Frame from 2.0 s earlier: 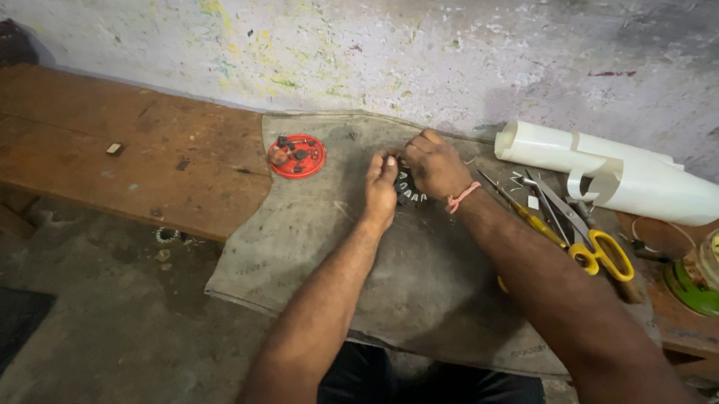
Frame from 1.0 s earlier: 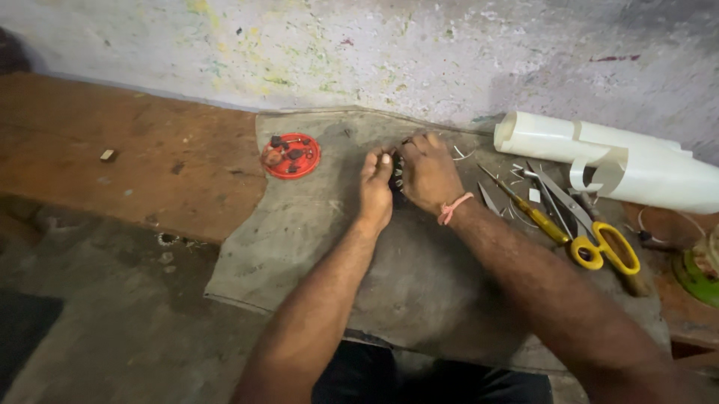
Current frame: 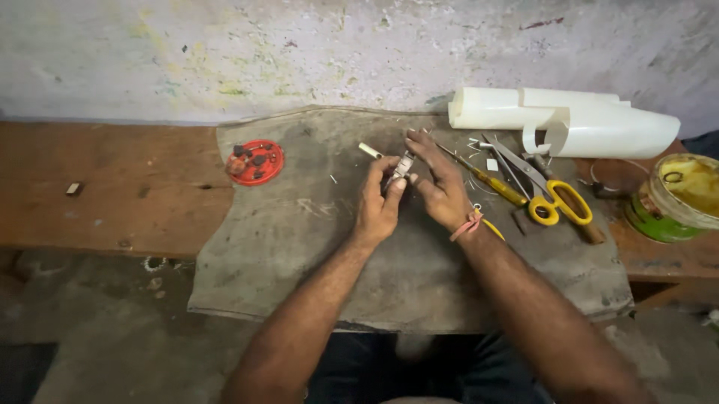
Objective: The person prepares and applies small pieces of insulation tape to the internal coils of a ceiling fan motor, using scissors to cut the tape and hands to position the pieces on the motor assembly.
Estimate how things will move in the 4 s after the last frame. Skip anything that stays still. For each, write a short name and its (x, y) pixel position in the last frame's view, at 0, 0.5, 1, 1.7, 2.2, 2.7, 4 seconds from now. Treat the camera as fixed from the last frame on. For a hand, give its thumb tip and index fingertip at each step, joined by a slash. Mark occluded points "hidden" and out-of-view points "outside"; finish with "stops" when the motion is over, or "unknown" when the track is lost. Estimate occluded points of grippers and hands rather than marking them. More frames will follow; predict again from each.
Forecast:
small white insulation piece: (399, 173) (395, 173) (396, 171) (394, 172) (394, 172) (389, 165) (377, 194)
left hand: (401, 180)/(396, 160) (399, 180)/(393, 159) (395, 180)/(390, 159) (386, 167)/(389, 162) (383, 169)/(387, 164) (380, 160)/(379, 160) (372, 184)/(373, 179)
right hand: (414, 180)/(408, 143) (406, 177)/(404, 146) (404, 173)/(402, 149) (403, 172)/(398, 148) (401, 172)/(397, 150) (406, 169)/(394, 145) (404, 174)/(404, 135)

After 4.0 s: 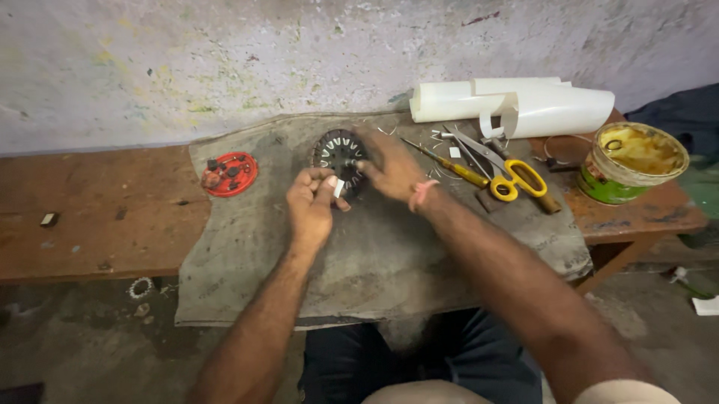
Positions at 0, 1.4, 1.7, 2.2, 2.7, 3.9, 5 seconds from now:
large yellow-handled scissors: (499, 164) (499, 163) (492, 161) (431, 194) (423, 196) (427, 197) (451, 166)
small white insulation piece: (338, 187) (391, 183) (385, 179) (382, 138) (392, 134) (391, 138) (361, 170)
left hand: (333, 178)/(333, 173) (389, 184)/(390, 177) (383, 178)/(382, 177) (380, 137)/(380, 139) (389, 135)/(390, 135) (390, 137)/(390, 139) (356, 171)/(355, 164)
right hand: (361, 166)/(357, 130) (505, 181)/(510, 168) (500, 180)/(507, 155) (444, 235)/(428, 194) (430, 236)/(424, 192) (432, 235)/(425, 194) (448, 187)/(449, 170)

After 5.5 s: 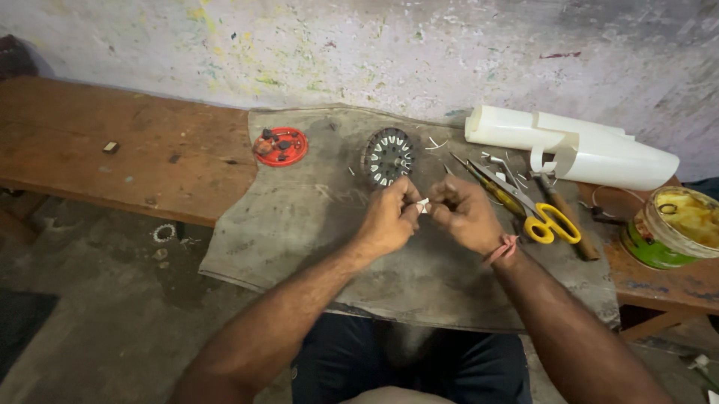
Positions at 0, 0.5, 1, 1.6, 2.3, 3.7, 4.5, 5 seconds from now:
round slotted fan motor stator: (389, 158) (389, 158) (389, 158) (389, 158) (404, 163) stops
small white insulation piece: (422, 205) (407, 201) (399, 198) (403, 174) (411, 165) stops
left hand: (419, 205)/(415, 202) (402, 201)/(400, 199) (393, 197)/(392, 193) (355, 151)/(353, 143) (400, 170)/(398, 138) (407, 169)/(413, 144) stops
right hand: (433, 209)/(435, 205) (416, 209)/(421, 203) (403, 208)/(402, 197) (405, 182)/(410, 172) (413, 173)/(417, 165) stops

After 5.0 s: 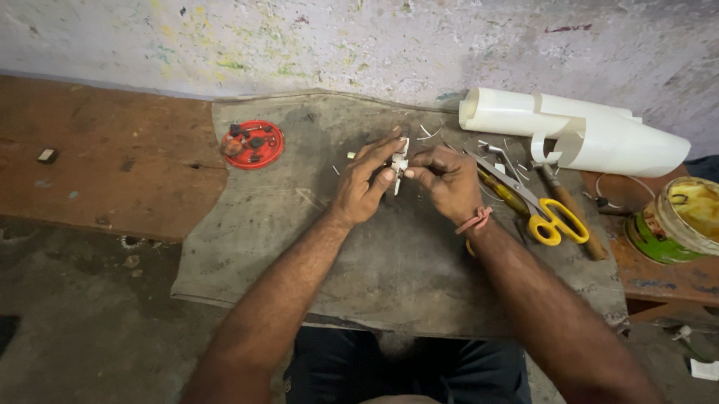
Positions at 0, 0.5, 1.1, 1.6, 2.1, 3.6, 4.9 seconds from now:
round slotted fan motor stator: (399, 165) (398, 166) (397, 166) (399, 165) (398, 165) (375, 155) (373, 153)
left hand: (394, 171)/(400, 140) (396, 171)/(403, 141) (393, 172)/(381, 130) (397, 175)/(389, 156) (398, 175)/(391, 159) (351, 138)/(356, 136) (357, 147)/(356, 139)
right hand: (408, 172)/(409, 164) (406, 169)/(407, 163) (403, 179)/(399, 148) (405, 173)/(402, 145) (402, 166)/(402, 149) (380, 156)/(372, 119) (384, 160)/(365, 132)

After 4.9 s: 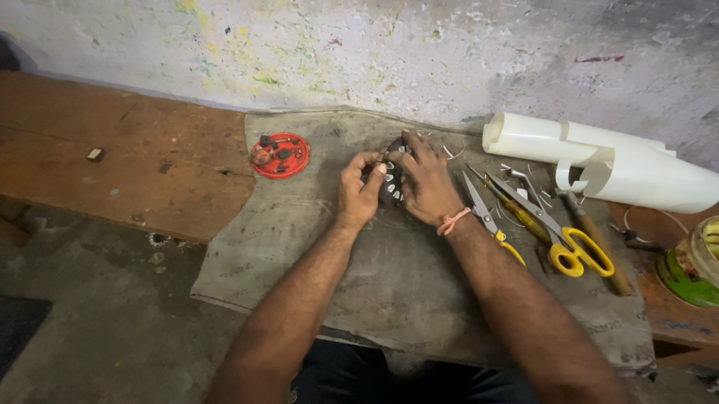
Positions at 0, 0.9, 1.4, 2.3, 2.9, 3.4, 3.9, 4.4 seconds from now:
curled white insulation strip: (563, 176) (563, 176) (563, 176) (581, 176) (469, 194) (458, 184) (463, 187) (467, 192)
left hand: (382, 167)/(381, 159) (382, 168)/(379, 160) (376, 168)/(377, 159) (385, 164)/(375, 151) (481, 220)/(482, 211) (455, 199)/(460, 190) (455, 202)/(459, 200) (459, 205)/(462, 205)
right hand: (407, 182)/(390, 154) (408, 185)/(394, 150) (404, 183)/(388, 154) (577, 190)/(567, 176) (493, 220)/(503, 203) (495, 253)/(502, 239) (506, 257)/(511, 252) (502, 258)/(510, 257)

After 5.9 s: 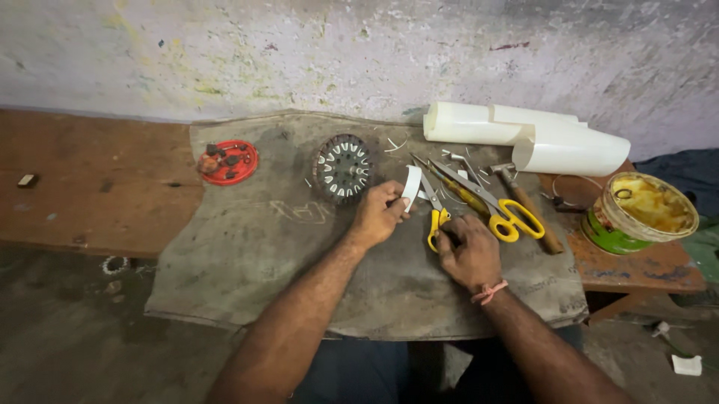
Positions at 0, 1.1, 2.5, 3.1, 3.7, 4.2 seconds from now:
large yellow-handled scissors: (495, 203) (495, 203) (495, 203) (495, 203) (499, 199) (480, 229)
curled white insulation strip: (412, 185) (411, 183) (428, 183) (438, 173) (420, 156) (422, 126)
left hand: (406, 199)/(410, 196) (406, 196)/(408, 194) (418, 208)/(418, 202) (418, 174)/(417, 166) (414, 162)/(418, 160) (414, 129)/(415, 126)
right hand: (440, 234)/(445, 229) (443, 230)/(447, 226) (432, 200)/(437, 191) (467, 182)/(468, 162) (506, 224)/(510, 193) (494, 271)/(487, 223)

